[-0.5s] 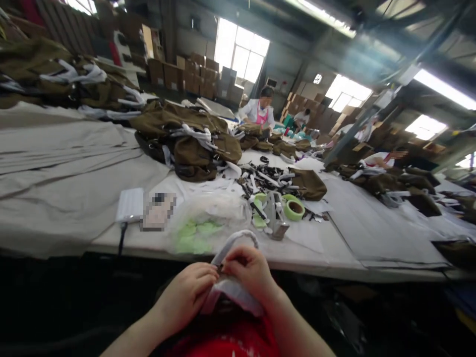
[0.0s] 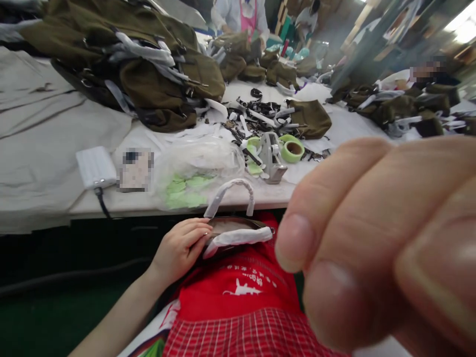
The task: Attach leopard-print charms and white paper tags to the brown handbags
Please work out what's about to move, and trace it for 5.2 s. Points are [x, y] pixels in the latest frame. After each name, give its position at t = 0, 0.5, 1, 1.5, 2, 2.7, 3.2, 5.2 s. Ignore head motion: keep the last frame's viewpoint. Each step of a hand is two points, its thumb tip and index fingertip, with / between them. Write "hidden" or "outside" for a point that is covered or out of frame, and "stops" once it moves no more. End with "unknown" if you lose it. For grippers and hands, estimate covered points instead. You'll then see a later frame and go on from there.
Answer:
brown handbag with white-wrapped handles: [218, 242] [225, 240] [217, 236] [215, 239] [199, 235] [207, 232] [209, 235] [214, 242]

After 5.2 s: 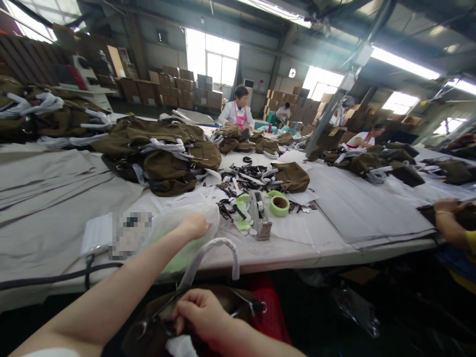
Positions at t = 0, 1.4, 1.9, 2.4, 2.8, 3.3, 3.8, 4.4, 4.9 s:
brown handbag with white-wrapped handles: [190, 317] [189, 319] [179, 313] [177, 317] [181, 317] [185, 314] [189, 313] [189, 308] [184, 315]
coiled black shoulder strap: hidden [204, 201] [179, 242] [174, 248] [171, 263] [172, 262] [173, 265] [170, 263] [169, 261]
leopard-print charm with braided cord: hidden [205, 214] [194, 229] stops
left hand: [211, 221]/[206, 225] [192, 211]/[193, 212] [163, 257]/[164, 258] [160, 278]/[164, 270] [158, 287]/[169, 281] [160, 290]/[172, 288] [168, 294]/[180, 290] [168, 281]/[173, 281] [171, 285]/[172, 289]
right hand: [172, 302]/[173, 317] [180, 299]/[180, 312] [181, 291]/[181, 305] [172, 294]/[173, 309] [166, 302]/[167, 316] [165, 303]/[166, 316] [169, 301]/[170, 313] [182, 288]/[188, 284] [189, 284]/[186, 285]

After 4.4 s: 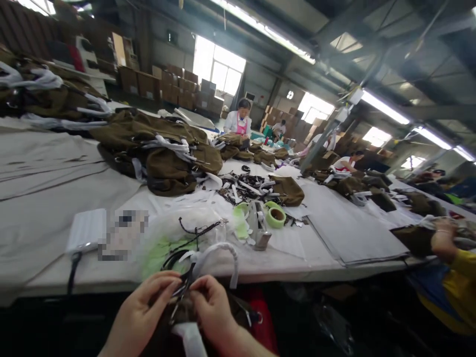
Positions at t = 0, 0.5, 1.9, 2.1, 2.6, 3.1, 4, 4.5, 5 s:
brown handbag with white-wrapped handles: [195, 317] [192, 324] [186, 325] [185, 322] [183, 319] [183, 319] [180, 321] [179, 322] [174, 326]
coiled black shoulder strap: [178, 268] [178, 266] [172, 269] [170, 270] [171, 268] [171, 270] [185, 262] [169, 261] hidden
left hand: [179, 287]/[179, 287] [182, 291]/[179, 296] [178, 313]/[177, 327] [178, 311]/[177, 326] [179, 308]/[177, 326] [182, 302]/[183, 317] [177, 264]/[173, 261] [166, 259]/[175, 245] [184, 349]/[184, 353]
right hand: [187, 296]/[192, 292] [197, 291]/[192, 292] [183, 315]/[181, 328] [181, 316]/[183, 333] [181, 308]/[187, 330] [190, 298]/[188, 304] unknown

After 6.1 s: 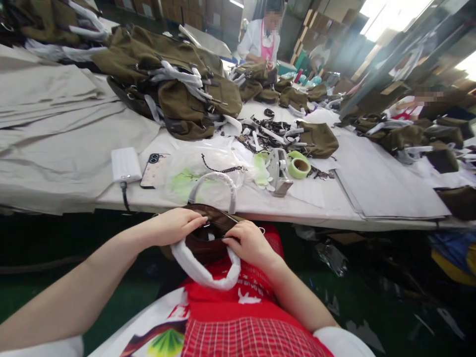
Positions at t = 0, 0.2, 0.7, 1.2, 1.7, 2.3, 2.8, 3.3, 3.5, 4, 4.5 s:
brown handbag with white-wrapped handles: [210, 234] [213, 235] [205, 240] [206, 224] [209, 231] [204, 228] stops
leopard-print charm with braided cord: [222, 169] [222, 169] [222, 169] [222, 169] [222, 171] [304, 200] [274, 227] [269, 225] [268, 224] [243, 239] [251, 240]
left hand: [206, 219]/[204, 229] [197, 219]/[198, 224] [172, 219]/[167, 217] [171, 188]/[168, 195] [215, 230]/[220, 216] [229, 225]/[234, 221] [247, 237]/[252, 234] [248, 234]/[251, 235] [250, 234]/[249, 237] [250, 232]/[245, 238] [249, 230]/[254, 235]
right hand: [226, 239]/[226, 240] [255, 218]/[253, 215] [249, 227]/[247, 220] [257, 205]/[254, 203] [241, 174]/[238, 168] [276, 199]/[273, 204] [261, 227]/[257, 231] [260, 228]/[253, 233] [260, 227]/[252, 232] [264, 241]/[262, 245] [256, 237]/[250, 236]

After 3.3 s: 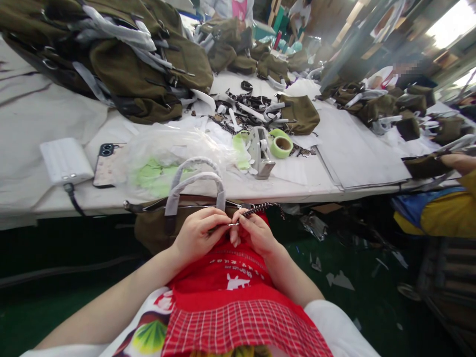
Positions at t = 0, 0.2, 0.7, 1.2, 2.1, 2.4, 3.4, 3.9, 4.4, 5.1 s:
brown handbag with white-wrapped handles: [175, 224] [175, 224] [175, 224] [175, 224] [175, 224] [175, 224] [187, 225] [180, 227] [178, 227] [168, 228]
leopard-print charm with braided cord: [249, 214] [247, 213] [220, 234] [229, 233] [227, 239] [233, 244] [232, 239] [230, 237] [224, 231] [214, 226]
left hand: [228, 225]/[232, 225] [230, 225]/[230, 228] [229, 224]/[226, 229] [228, 222]/[235, 226] [231, 218]/[228, 222] [231, 217]/[227, 224] [232, 216]/[232, 211] [227, 203]/[222, 206] [218, 209]/[216, 211] [208, 200]/[205, 202]
right hand: [241, 217]/[234, 223] [240, 217]/[234, 222] [244, 231]/[243, 235] [237, 228]/[231, 227] [236, 221]/[234, 222] [235, 221]/[231, 227] [221, 222]/[222, 228] [220, 219]/[219, 224] [219, 213]/[218, 219] [215, 217]/[215, 214]

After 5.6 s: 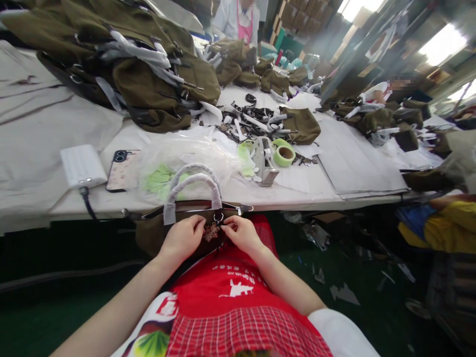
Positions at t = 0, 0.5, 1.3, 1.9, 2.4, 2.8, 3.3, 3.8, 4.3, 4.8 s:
brown handbag with white-wrapped handles: [182, 228] [188, 227] [192, 230] stops
leopard-print charm with braided cord: [213, 231] [220, 232] [224, 227] [227, 223] [226, 234] [223, 236] [220, 237] [221, 237] [219, 242] [220, 242]
left hand: [205, 221]/[207, 224] [216, 232]/[213, 239] [264, 205]/[258, 189] [276, 227]/[280, 204] [231, 248]/[226, 260] [212, 228]/[216, 232] [217, 229]/[220, 228] [220, 230]/[219, 229] [222, 235]/[220, 231] [221, 235]/[219, 232]
right hand: [222, 227]/[223, 225] [232, 227]/[230, 223] [282, 200]/[278, 203] [303, 219]/[298, 227] [260, 231]/[253, 223] [234, 231]/[231, 238] [222, 234]/[219, 239] [224, 236]/[221, 242] [234, 234]/[228, 236] [233, 234]/[226, 237]

